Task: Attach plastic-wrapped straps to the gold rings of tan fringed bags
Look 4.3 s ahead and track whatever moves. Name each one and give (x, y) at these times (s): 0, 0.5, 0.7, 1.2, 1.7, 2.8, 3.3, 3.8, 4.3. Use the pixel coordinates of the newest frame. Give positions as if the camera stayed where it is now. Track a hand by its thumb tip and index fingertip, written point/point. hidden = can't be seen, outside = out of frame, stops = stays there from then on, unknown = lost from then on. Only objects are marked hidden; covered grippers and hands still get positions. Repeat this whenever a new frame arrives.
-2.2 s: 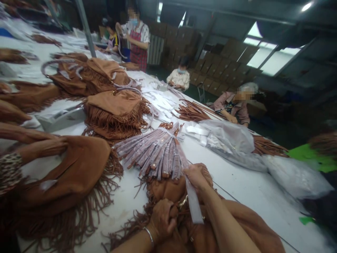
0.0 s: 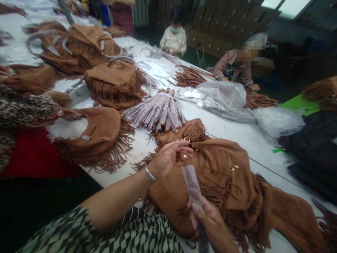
plastic-wrapped strap: (197, 204) (197, 199) (196, 207) (199, 202) (189, 166) (192, 162) (192, 207) (189, 200) (183, 194)
tan fringed bag: (174, 200) (174, 200) (174, 200) (174, 200) (174, 200) (179, 190) (175, 198) stops
left hand: (182, 143)/(190, 146) (187, 157)/(197, 161) (194, 166)/(193, 170) (191, 162)/(186, 170) (189, 158)/(185, 166) (188, 159)/(182, 148) (180, 166)/(178, 157) (180, 167)/(179, 153) (181, 166)/(180, 153)
right hand: (192, 201)/(187, 206) (194, 197)/(191, 206) (195, 188)/(188, 193) (187, 175)/(183, 173) (185, 165)/(186, 157) (190, 157)/(189, 160) (191, 165)/(186, 168) (184, 160)/(184, 165) (182, 161)/(183, 169)

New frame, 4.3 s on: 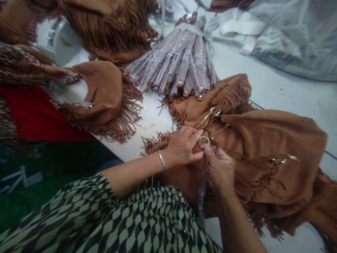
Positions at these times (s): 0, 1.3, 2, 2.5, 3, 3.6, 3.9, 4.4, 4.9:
plastic-wrapped strap: (203, 188) (227, 191) (227, 202) (203, 187) (197, 179) (225, 184) (223, 179) (219, 177) (219, 177)
tan fringed bag: (190, 181) (199, 184) (196, 183) (190, 181) (186, 180) (196, 182) stops
left hand: (203, 150)/(203, 131) (200, 161)/(204, 133) (193, 159)/(197, 144) (194, 158)/(198, 139) (201, 155)/(204, 137) (208, 154)/(201, 145) (208, 152)/(200, 147) (206, 152)/(203, 142) (205, 153)/(205, 139)
right hand: (207, 146)/(206, 154) (200, 146)/(203, 151) (198, 149)/(202, 156) (206, 140)/(204, 147) (206, 138)/(204, 145) (213, 143)/(212, 147) (211, 140)/(211, 144) stops

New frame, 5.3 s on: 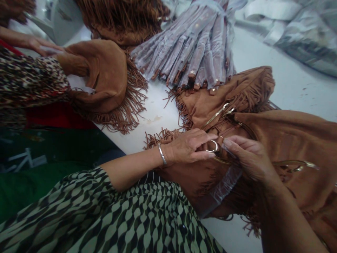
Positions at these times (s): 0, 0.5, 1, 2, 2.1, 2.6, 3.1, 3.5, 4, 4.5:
plastic-wrapped strap: (230, 181) (229, 180) (226, 179) (224, 177) (223, 177) (225, 175) (226, 176) (232, 181) (234, 194) (220, 202)
tan fringed bag: (200, 181) (199, 180) (198, 179) (198, 176) (197, 176) (198, 175) (200, 175) (202, 177) (200, 181) (194, 184)
left hand: (215, 157)/(218, 139) (215, 159)/(219, 139) (216, 156)/(221, 137) (214, 155)/(212, 139) (214, 155)/(213, 139) (211, 153)/(211, 139) (211, 156)/(211, 143) (211, 157)/(213, 143) (211, 158)/(220, 142) (205, 150)/(209, 137)
right hand: (223, 141)/(222, 146) (222, 142)/(221, 146) (217, 143)/(218, 148) (219, 137)/(221, 144) (219, 137)/(220, 144) (216, 139)/(218, 143) (215, 142)/(214, 147) (215, 149)/(215, 157) (217, 152)/(217, 158) (211, 150)/(207, 153)

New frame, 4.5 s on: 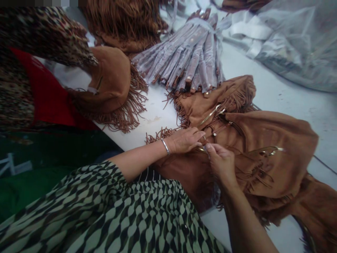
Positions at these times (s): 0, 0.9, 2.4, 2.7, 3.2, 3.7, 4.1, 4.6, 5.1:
plastic-wrapped strap: (216, 188) (214, 185) (232, 169) (230, 166) (221, 176) (216, 171) (226, 171) (246, 156) (238, 153)
tan fringed bag: (194, 176) (192, 171) (198, 173) (200, 169) (196, 170) (192, 164) (197, 169) (204, 171) (202, 167)
left hand: (202, 145)/(205, 134) (204, 142)/(203, 134) (203, 146)/(202, 141) (205, 133)/(198, 140) (208, 136)/(198, 140) (206, 126)/(193, 135) (208, 133)/(208, 133) (208, 144)/(202, 137) (205, 139)/(199, 134)
right hand: (208, 144)/(204, 148) (208, 142)/(204, 146) (211, 139)/(214, 146) (211, 136)/(214, 144) (208, 143)/(206, 151) (205, 133)/(204, 142) (211, 135)/(213, 144) (212, 121)/(217, 131) (210, 129)/(216, 138)

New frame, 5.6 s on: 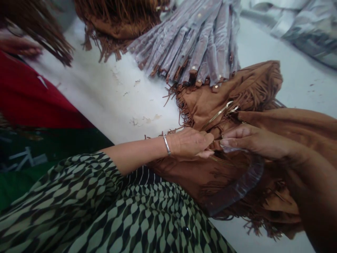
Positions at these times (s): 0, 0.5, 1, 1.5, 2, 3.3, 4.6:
plastic-wrapped strap: (254, 173) (248, 186) (261, 179) (258, 152) (255, 134) (231, 115) (262, 132)
tan fringed bag: (203, 179) (202, 176) (208, 179) (202, 170) (202, 188) (216, 228) (218, 182)
left hand: (213, 152)/(207, 141) (210, 148)/(204, 139) (211, 145)/(204, 138) (205, 117)/(198, 115) (196, 163)/(195, 164) (218, 124)/(197, 133) (287, 169)/(290, 164)
right hand: (222, 143)/(232, 153) (215, 149)/(215, 157) (218, 142)/(225, 153) unknown

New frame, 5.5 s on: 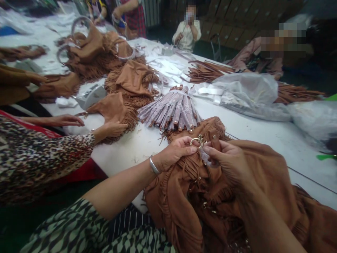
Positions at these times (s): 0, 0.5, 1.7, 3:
plastic-wrapped strap: (205, 156) (199, 151) (190, 154) (197, 156)
tan fringed bag: (176, 200) (187, 209) (179, 210) (179, 198)
left hand: (201, 149)/(198, 145) (218, 174)/(213, 171) (203, 184)/(206, 181) (204, 174)/(204, 181)
right hand: (202, 147)/(205, 148) (209, 159)/(219, 163) (202, 166)/(204, 168) (210, 166)/(217, 179)

